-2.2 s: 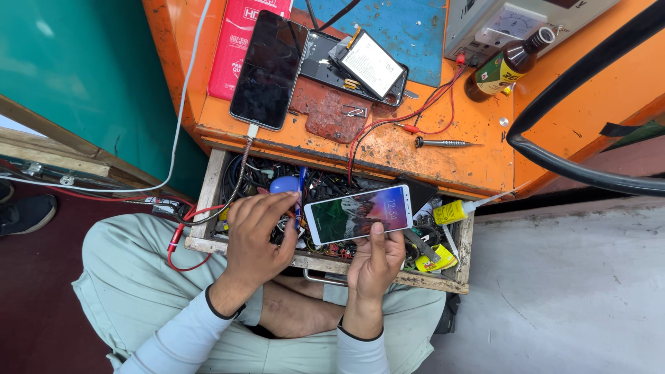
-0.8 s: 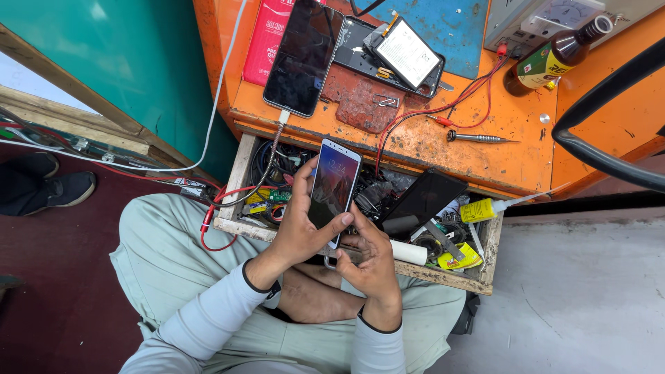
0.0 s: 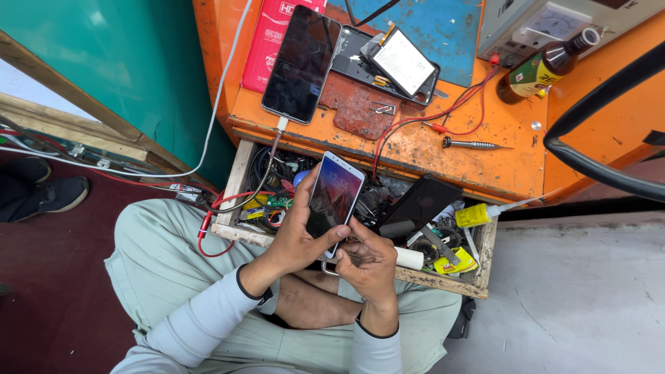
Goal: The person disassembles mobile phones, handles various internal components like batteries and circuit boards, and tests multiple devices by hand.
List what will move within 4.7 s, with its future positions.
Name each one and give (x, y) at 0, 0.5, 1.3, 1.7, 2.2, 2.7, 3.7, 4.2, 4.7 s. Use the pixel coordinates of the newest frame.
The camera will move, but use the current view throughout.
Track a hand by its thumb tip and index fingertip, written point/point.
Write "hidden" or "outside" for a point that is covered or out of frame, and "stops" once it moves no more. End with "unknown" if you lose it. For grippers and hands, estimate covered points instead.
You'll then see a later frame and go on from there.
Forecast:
white smartphone: (334, 203) (352, 224) (362, 248) (349, 249) (351, 244) (346, 208) (338, 204) stops
left hand: (348, 230)/(319, 165) (359, 261)/(347, 188) (356, 280)/(372, 213) (335, 274)/(370, 221) (337, 277)/(371, 220) (349, 230)/(353, 187) (345, 240)/(332, 171) (342, 248)/(319, 165) (343, 249)/(308, 161)
right hand: (339, 249)/(352, 215) (372, 246)/(393, 215) (408, 260)/(413, 250) (386, 270)/(401, 254) (395, 257)/(398, 233) (335, 262)/(363, 209) (339, 257)/(352, 209) (335, 253)/(351, 206) (332, 244)/(348, 204)

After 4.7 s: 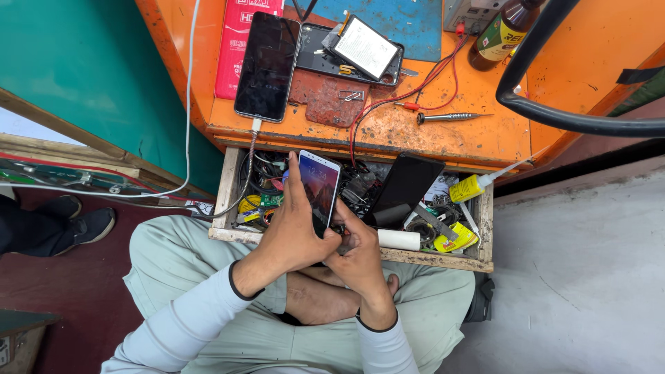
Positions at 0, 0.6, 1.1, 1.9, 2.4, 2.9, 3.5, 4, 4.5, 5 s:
white smartphone: (317, 195) (320, 194) (317, 194) (305, 192) (304, 189) (309, 194) (308, 194) (325, 214) (319, 224) (312, 221)
left hand: (331, 236)/(285, 156) (330, 234)/(295, 155) (328, 235)/(291, 152) (321, 220)/(287, 149) (322, 219)/(293, 147) (320, 233)/(283, 145) (320, 236)/(286, 146) (310, 261)/(315, 167) (293, 267)/(322, 179) (286, 266)/(314, 181)
right hand: (322, 234)/(332, 193) (317, 237)/(331, 192) (321, 235)/(333, 191) (322, 245)/(328, 200) (323, 244)/(331, 210) (323, 244)/(336, 201) (318, 248)/(332, 201) (359, 226)/(359, 197) (353, 231)/(354, 213) (348, 227)/(348, 209)

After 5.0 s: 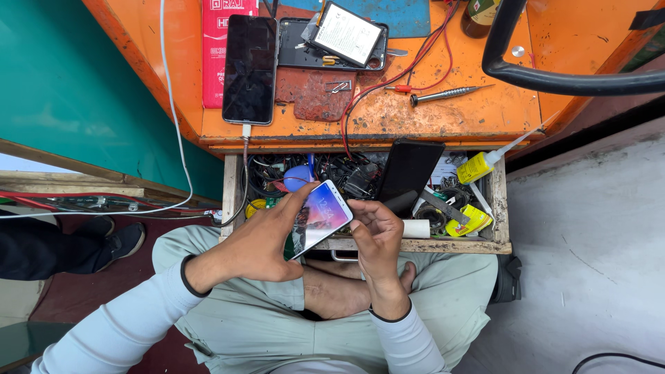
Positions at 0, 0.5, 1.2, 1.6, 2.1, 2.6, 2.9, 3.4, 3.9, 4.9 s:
white smartphone: (315, 219) (307, 186) (307, 188) (307, 188) (309, 192) (332, 208) (346, 216) (355, 216) stops
phone back cover with black inside: hidden hidden (331, 193) (328, 197) (327, 202) hidden hidden hidden hidden (331, 222)
left hand: (292, 267)/(311, 179) (317, 229)/(295, 150) (321, 233)/(292, 146) (313, 231)/(293, 151) (307, 235)/(299, 156) (343, 249)/(298, 174) (315, 197)/(327, 187) (322, 194)/(327, 176) (323, 189)/(328, 171) (311, 197)/(317, 200)
right hand: (352, 221)/(352, 203) (319, 254)/(326, 209) (323, 241)/(329, 209) (321, 247)/(327, 212) (315, 253)/(332, 206) (345, 220)/(346, 214) (363, 213)/(360, 212) (375, 210)/(368, 214) stops

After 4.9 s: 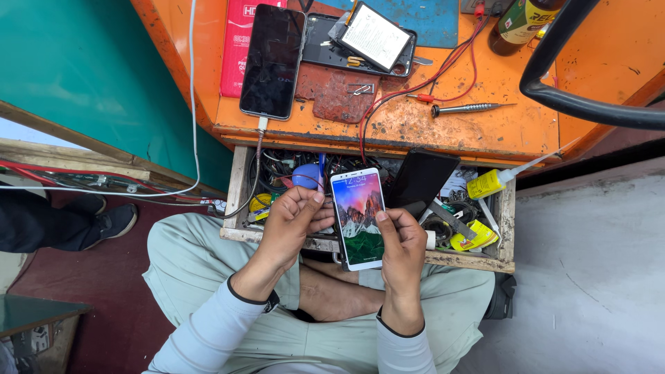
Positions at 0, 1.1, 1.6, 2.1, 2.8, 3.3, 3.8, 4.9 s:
white smartphone: (361, 219) (362, 219) (370, 221) (383, 219) (415, 219) (417, 220) (418, 223) (415, 218)
phone back cover with black inside: (336, 223) (338, 225) (339, 219) (351, 214) (359, 214) (360, 215) (356, 215) (353, 211)
left hand: (318, 195)/(322, 199) (317, 202)/(323, 203) (335, 218)/(335, 216) (342, 216)/(341, 207) (349, 214)/(347, 206) (348, 215)/(347, 208) (344, 210)/(345, 200) (329, 206)/(336, 188)
right hand: (382, 214)/(376, 216) (383, 214)/(377, 218) (390, 215)/(383, 213) (401, 213)/(391, 203) (426, 220)/(410, 204) (432, 218)/(416, 203) (430, 215)/(404, 207) (423, 208)/(393, 202)

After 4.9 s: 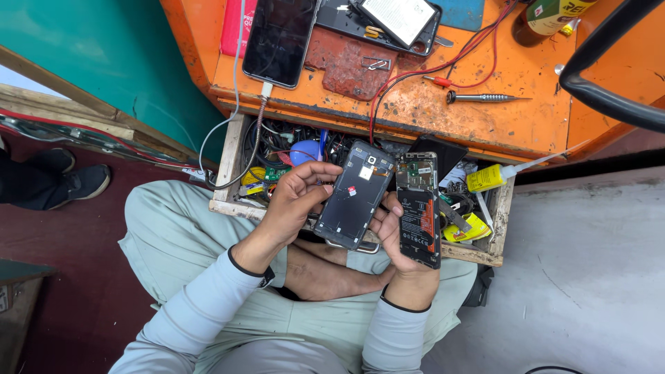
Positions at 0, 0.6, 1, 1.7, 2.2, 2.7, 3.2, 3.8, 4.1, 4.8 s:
white smartphone: (418, 209) (418, 209) (415, 210) (415, 213) (412, 215) (406, 216) (408, 217) (403, 220) (410, 216) (423, 231)
phone back cover with black inside: (354, 195) (360, 196) (359, 199) (359, 201) (359, 201) (359, 201) (358, 203) (357, 210) (357, 207) (420, 67)
left hand: (329, 188)/(339, 170) (337, 194)/(342, 174) (360, 198)/(356, 164) (393, 178)/(387, 166) (395, 179)/(387, 169) (390, 178)/(385, 169) (393, 180)/(388, 171) (382, 178)/(377, 169) (360, 187)/(368, 158) (417, 35)/outside
right hand: (428, 200)/(397, 191) (431, 206)/(402, 187) (427, 202)/(399, 191) (425, 202)/(396, 191) (417, 203)/(395, 192) (416, 211)/(394, 198) (416, 212)/(393, 200) (410, 210)/(393, 204) (415, 214)/(396, 196) (436, 234)/(403, 235)

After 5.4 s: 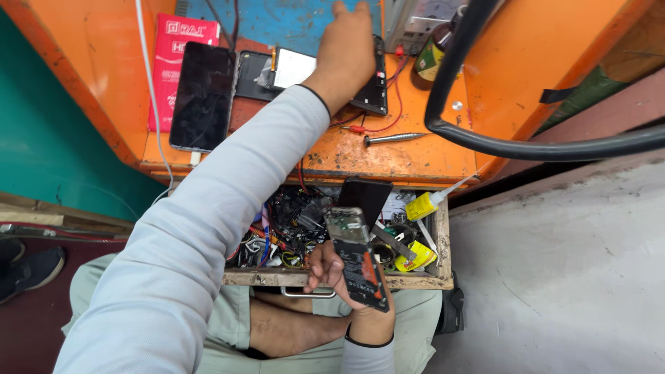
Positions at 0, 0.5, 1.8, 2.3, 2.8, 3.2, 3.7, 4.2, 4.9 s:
white smartphone: (356, 258) (356, 251) (269, 202) (260, 196) (263, 203) (262, 202) (254, 184) stops
metal precision screwdriver: (396, 138) (396, 138) (396, 138) (396, 138) (387, 136) (395, 185) (354, 161) (340, 178) (337, 179)
left hand: (357, 51)/(356, 19) (314, 237)/(297, 230) (209, 159)/(292, 171) (221, 157)/(302, 180) (231, 158)/(295, 183) (231, 161)/(293, 185) (222, 157)/(279, 160) (216, 151)/(277, 154) (221, 152)/(281, 155)
right hand: (362, 253)/(339, 267) (369, 235)/(340, 261) (305, 228)/(284, 225) (316, 227)/(307, 224) (367, 140)/(362, 126) (342, 178)/(340, 168) (297, 162)/(342, 148) (301, 179)/(331, 171) (302, 179)/(322, 173)

